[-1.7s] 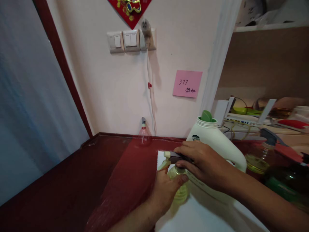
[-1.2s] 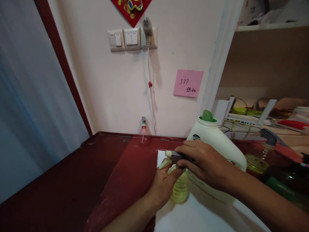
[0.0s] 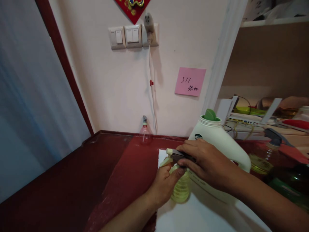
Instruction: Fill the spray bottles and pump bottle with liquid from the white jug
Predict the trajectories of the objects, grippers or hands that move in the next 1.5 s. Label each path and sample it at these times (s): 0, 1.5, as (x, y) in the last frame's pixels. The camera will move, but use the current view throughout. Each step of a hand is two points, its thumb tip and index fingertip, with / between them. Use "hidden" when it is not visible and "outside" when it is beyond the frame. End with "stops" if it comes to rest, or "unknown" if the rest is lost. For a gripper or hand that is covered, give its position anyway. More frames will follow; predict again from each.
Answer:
left hand: (186, 167)/(189, 160) (191, 171)/(185, 156)

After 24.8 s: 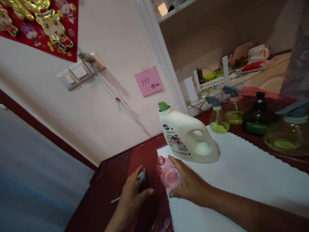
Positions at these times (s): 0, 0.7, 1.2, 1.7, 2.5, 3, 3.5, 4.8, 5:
gray trigger spray head with tube: (141, 180) (139, 177) (103, 140) (131, 136) (155, 153) (155, 151) (158, 151) (156, 155) (157, 155)
left hand: (151, 188)/(142, 167) (134, 184)/(139, 181) (109, 145)/(105, 139) (135, 143)/(130, 139) (159, 156)/(154, 153) (159, 156)/(156, 152) (161, 156)/(158, 153) (165, 161)/(159, 154) (165, 161)/(158, 154)
right hand: (171, 193)/(169, 155) (172, 189)/(169, 157) (172, 190)/(169, 158) (173, 190)/(169, 158) (172, 191)/(169, 157) (174, 191)/(169, 158) (171, 190)/(168, 157) (154, 155)/(153, 155) (155, 154)/(155, 155)

